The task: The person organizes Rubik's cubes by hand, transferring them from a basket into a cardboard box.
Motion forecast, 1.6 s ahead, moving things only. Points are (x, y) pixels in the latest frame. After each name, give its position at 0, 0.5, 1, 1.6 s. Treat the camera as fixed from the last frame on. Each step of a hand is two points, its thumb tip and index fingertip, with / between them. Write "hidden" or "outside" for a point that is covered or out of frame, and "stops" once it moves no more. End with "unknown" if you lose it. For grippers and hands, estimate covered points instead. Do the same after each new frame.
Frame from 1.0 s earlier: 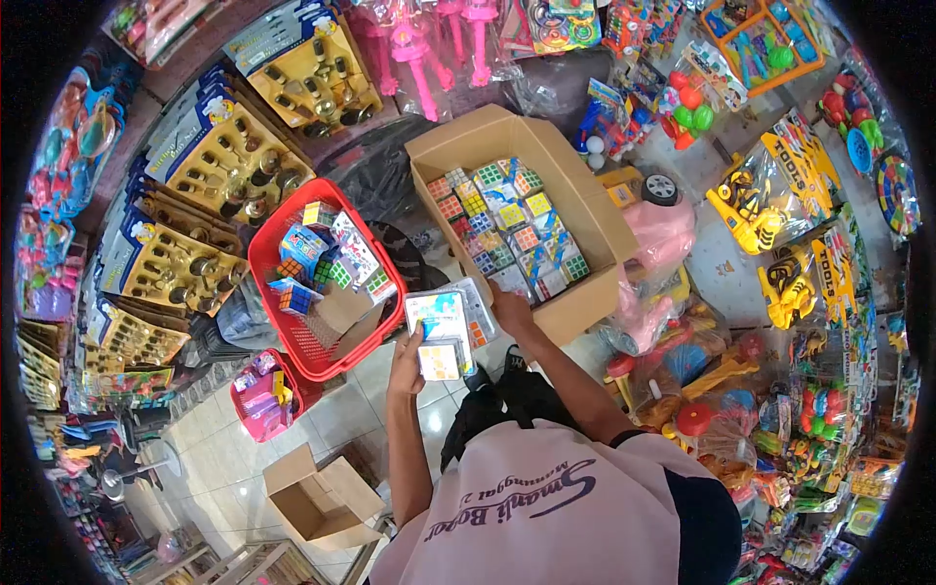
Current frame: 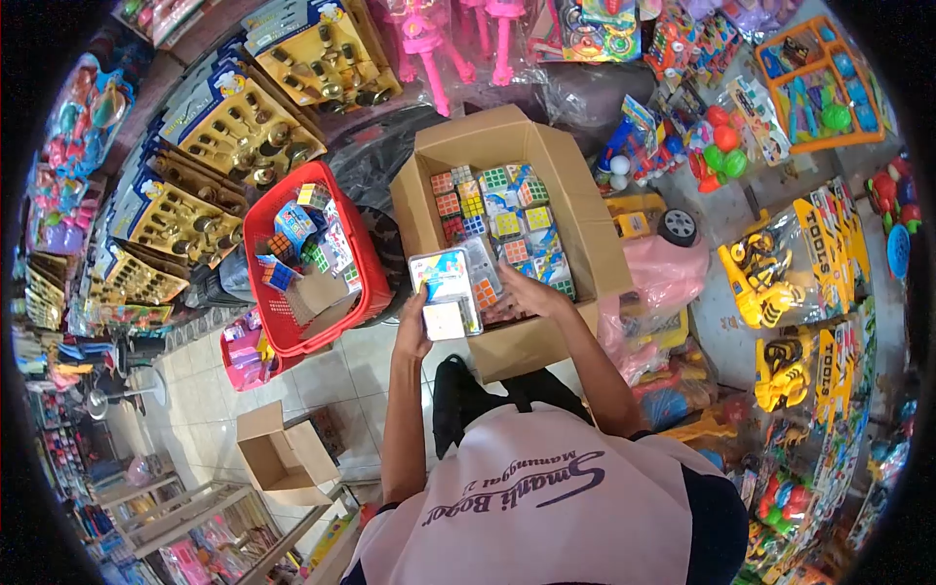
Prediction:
Rubik's cube in clear pack with blue-white card: (445, 294) (444, 286) (412, 293) (422, 296)
small Rubik's cube in clear plastic packet: (483, 273) (488, 286) (492, 285) (483, 299)
left hand: (421, 287)/(441, 281) (423, 282)/(441, 272) (391, 290)/(408, 280) (399, 294)/(417, 287)
right hand: (500, 264)/(486, 281) (493, 265)/(486, 284) (504, 285)/(496, 257) (493, 303)/(479, 276)

